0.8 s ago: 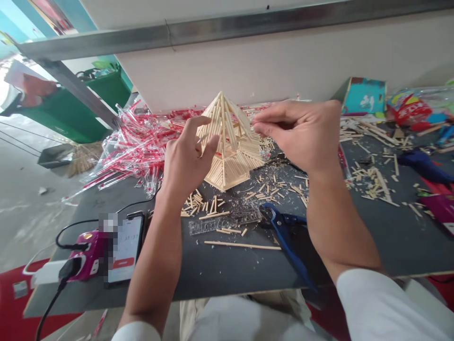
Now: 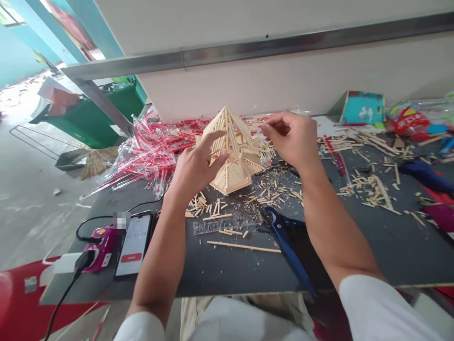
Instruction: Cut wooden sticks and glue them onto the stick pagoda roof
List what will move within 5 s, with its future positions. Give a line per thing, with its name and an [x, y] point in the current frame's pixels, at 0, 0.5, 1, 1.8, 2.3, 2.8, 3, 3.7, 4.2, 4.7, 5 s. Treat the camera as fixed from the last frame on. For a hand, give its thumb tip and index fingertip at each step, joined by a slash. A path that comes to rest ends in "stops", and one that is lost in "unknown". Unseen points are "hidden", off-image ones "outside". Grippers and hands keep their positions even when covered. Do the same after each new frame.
wooden stick pagoda: [230, 152] [228, 151] [223, 152] [220, 150] stops
left hand: [225, 155]/[224, 135] [215, 159]/[212, 146] [203, 166]/[204, 176] [217, 162]/[216, 175] [220, 163]/[219, 175] unknown
right hand: [260, 129]/[262, 126] [253, 151]/[251, 143] [252, 143]/[250, 134] [230, 142]/[226, 137] [227, 146]/[228, 142] [222, 149]/[228, 141] [222, 151]/[228, 141] [224, 149]/[228, 140] stops

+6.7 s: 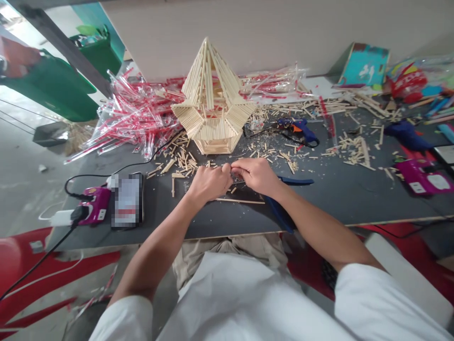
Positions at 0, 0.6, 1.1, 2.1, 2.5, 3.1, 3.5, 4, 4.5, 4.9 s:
blue-handled cutters: [279, 193] [279, 193] [279, 193] [279, 193] [279, 193] [276, 185] [273, 175] [253, 177] [250, 177] [248, 176]
left hand: [227, 174]/[223, 173] [225, 167]/[225, 173] [233, 167]/[234, 160] [229, 166]/[230, 172] [231, 168]/[235, 176] [232, 168]/[236, 175] [233, 167]/[236, 174] [230, 165]/[233, 174] [230, 165]/[233, 174] [230, 168]/[232, 178]
right hand: [234, 169]/[230, 172] [234, 169]/[230, 170] [235, 165]/[233, 166] [233, 171]/[230, 167] [240, 163]/[241, 162] [272, 195]/[282, 174] [277, 181]/[274, 183] [256, 180]/[261, 193] [255, 180]/[253, 191] [251, 181]/[251, 191]

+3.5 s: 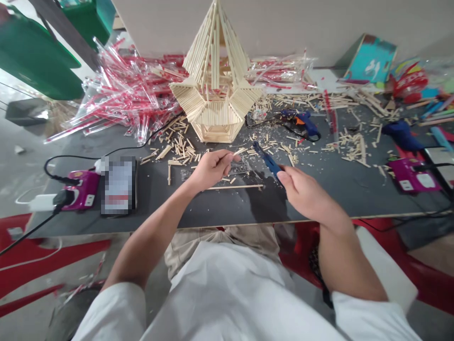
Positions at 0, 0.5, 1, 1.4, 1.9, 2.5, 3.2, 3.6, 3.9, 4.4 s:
blue-handled cutters: [273, 167] [254, 167] [251, 167] [249, 166] [247, 165] [246, 164] [275, 175] [275, 168] stops
short wooden stick: [239, 152] [234, 150] [234, 152] [233, 154] [233, 155] [235, 155] [216, 145] [208, 123] [199, 101] [184, 62]
left hand: [235, 155]/[237, 163] [232, 153]/[234, 163] [232, 153]/[234, 163] [232, 156]/[233, 167] [231, 157]/[230, 170] [232, 155]/[235, 164] [224, 150]/[219, 147] [188, 94]/[183, 53] [190, 64]/[198, 25] [192, 81]/[195, 51]
right hand: [279, 172]/[275, 174] [259, 169]/[262, 184] [258, 169]/[254, 181] [254, 170]/[252, 182] [252, 171]/[257, 186] [250, 171]/[253, 189] [274, 181]/[289, 175] [269, 175]/[288, 155] [255, 103]/[255, 81] [249, 74]/[244, 60]

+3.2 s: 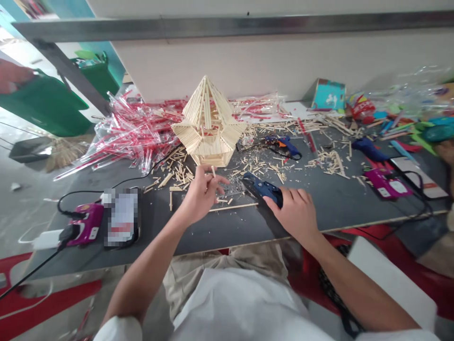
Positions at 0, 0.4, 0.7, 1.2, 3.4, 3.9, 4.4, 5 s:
wooden stick pagoda: [209, 125] [209, 125] [209, 125] [214, 118] [216, 114] stops
blue hot glue gun: [284, 145] [284, 145] [284, 145] [284, 145] [283, 135] [307, 67] [261, 83] [253, 87]
short wooden stick: [214, 171] [206, 155] [198, 139] [186, 114] hidden [182, 102] [180, 106] [182, 108]
left hand: [221, 175]/[216, 173] [191, 140]/[187, 115] [191, 118]/[196, 94] [192, 125]/[193, 106] [217, 122]/[214, 100] [184, 112]/[180, 90] [183, 118]/[181, 94] [185, 117]/[183, 97]
right hand: [268, 198]/[281, 192] [263, 193]/[277, 174] [242, 138]/[239, 123] [235, 116]/[230, 108] [278, 141]/[290, 138] [287, 92]/[306, 76] [260, 100]/[264, 74] [264, 97]/[258, 75]

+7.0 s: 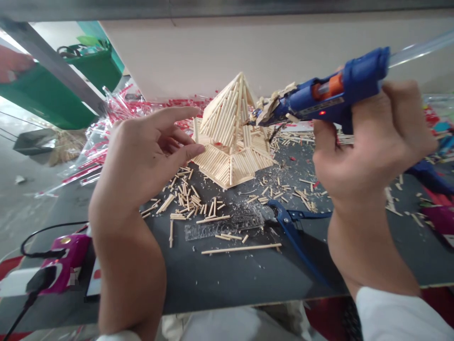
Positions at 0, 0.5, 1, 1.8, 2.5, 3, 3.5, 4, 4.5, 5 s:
blue hot glue gun: [332, 95] [335, 97] [318, 107] [319, 108] [326, 102] [366, 87] [349, 126] [334, 163] stops
short wooden stick: [196, 131] [201, 138] [208, 144] [211, 141] [209, 128] [218, 133] [228, 138] [243, 152] [242, 156] [244, 135]
left hand: [198, 149]/[197, 112] [207, 156]/[206, 124] [212, 160]/[215, 133] [208, 158]/[217, 130] [222, 146]/[219, 114] [222, 142]/[210, 123] [234, 146]/[225, 144] [241, 156]/[239, 153] [242, 162]/[246, 160] [221, 153]/[223, 151]
right hand: [312, 123]/[337, 76] [315, 125]/[334, 80] [315, 129]/[321, 97] [320, 126]/[321, 93] [329, 119]/[332, 81] [338, 116]/[365, 95] unknown

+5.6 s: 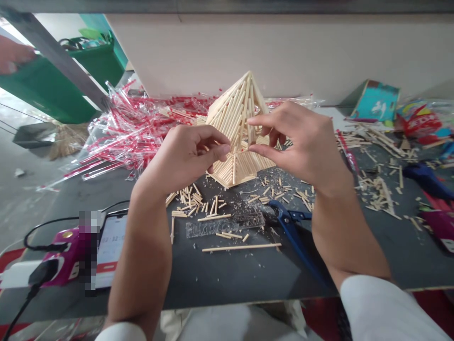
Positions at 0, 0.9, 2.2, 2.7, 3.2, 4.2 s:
left hand: [228, 150]/[230, 149] [232, 153]/[233, 154] [237, 122]/[225, 105] [241, 136]/[228, 104] [242, 137]/[228, 104] [228, 129]/[225, 105]
right hand: [253, 147]/[248, 124] [250, 149]/[244, 128] [258, 148]/[258, 123] [264, 135]/[267, 121] [258, 139]/[265, 119] [251, 149]/[254, 154]

